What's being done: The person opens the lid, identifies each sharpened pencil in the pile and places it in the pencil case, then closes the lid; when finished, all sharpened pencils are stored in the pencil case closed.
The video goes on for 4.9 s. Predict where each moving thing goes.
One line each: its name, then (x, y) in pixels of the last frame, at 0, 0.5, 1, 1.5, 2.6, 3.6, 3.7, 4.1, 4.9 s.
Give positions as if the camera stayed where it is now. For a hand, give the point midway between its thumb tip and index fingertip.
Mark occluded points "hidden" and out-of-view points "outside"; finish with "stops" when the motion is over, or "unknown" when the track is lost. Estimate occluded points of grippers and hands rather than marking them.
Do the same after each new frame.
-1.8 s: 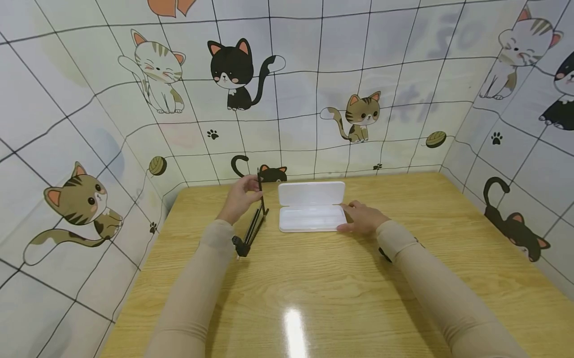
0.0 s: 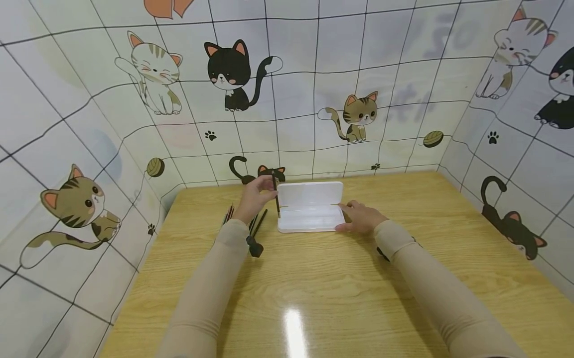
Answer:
black pencil: (276, 195) (279, 196) (283, 197) (291, 198) (303, 204) (309, 214) stops
left hand: (280, 186) (284, 192) (289, 192) (297, 194) (312, 202) (306, 205) (300, 205) (289, 199) (260, 188)

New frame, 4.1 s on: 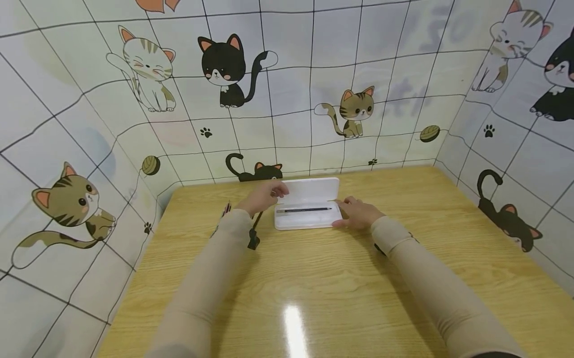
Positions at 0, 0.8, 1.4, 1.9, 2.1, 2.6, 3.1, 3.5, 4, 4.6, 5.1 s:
left hand: (286, 196) (257, 185) (234, 191) (221, 202) (220, 206) (222, 217) (224, 217) (223, 219) (222, 219) (219, 214) (218, 209)

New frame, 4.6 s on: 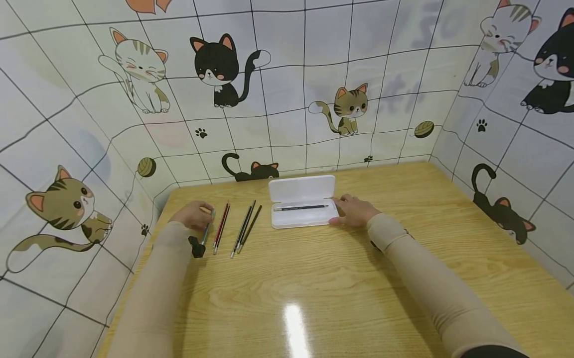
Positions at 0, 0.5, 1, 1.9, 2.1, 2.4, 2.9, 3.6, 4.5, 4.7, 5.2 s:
gray-blue pencil: (208, 228) (206, 224) (206, 215) (213, 199) (217, 195) (223, 192) (231, 190) (241, 188) (260, 188) (265, 189) (270, 191)
left hand: (216, 214) (214, 209) (213, 197) (217, 188) (220, 185) (225, 181) (234, 177) (245, 178) (263, 178) (268, 180) (274, 181)

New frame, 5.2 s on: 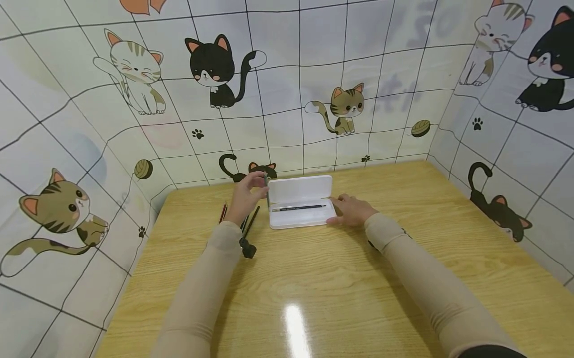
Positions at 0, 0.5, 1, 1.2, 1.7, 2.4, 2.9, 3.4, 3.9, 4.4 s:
gray-blue pencil: (267, 192) (271, 193) (274, 195) (276, 196) (283, 195) (291, 197) (294, 198) (296, 206) stops
left hand: (271, 182) (276, 185) (280, 187) (283, 189) (291, 190) (299, 197) (300, 197) (291, 196) (273, 194) (254, 194)

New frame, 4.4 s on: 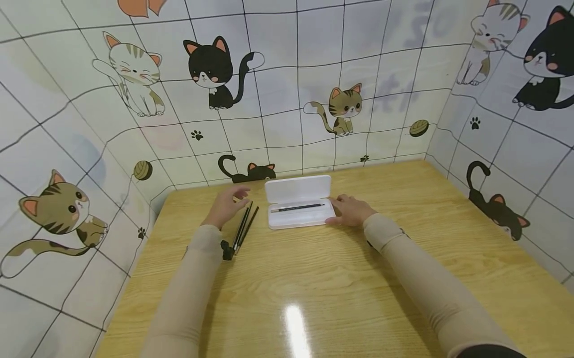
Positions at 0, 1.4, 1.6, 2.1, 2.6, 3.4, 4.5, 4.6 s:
left hand: (253, 195) (220, 207) (221, 210) (224, 216) (224, 217) (218, 219) (223, 214) (222, 214)

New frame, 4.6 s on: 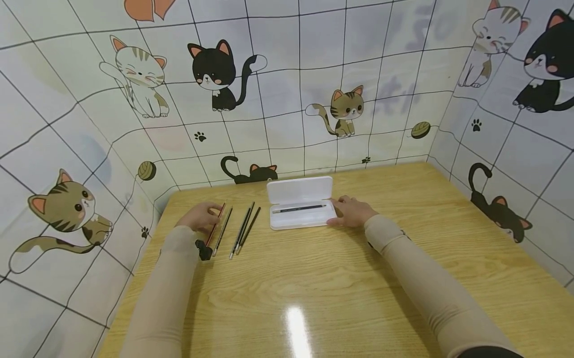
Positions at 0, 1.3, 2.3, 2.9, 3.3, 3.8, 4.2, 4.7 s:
red pencil: (215, 225) (215, 217) (219, 207) (218, 203) (221, 201) (225, 199) (224, 201) (228, 198)
left hand: (225, 214) (225, 203) (224, 194) (223, 192) (227, 191) (229, 189) (230, 189) (234, 187)

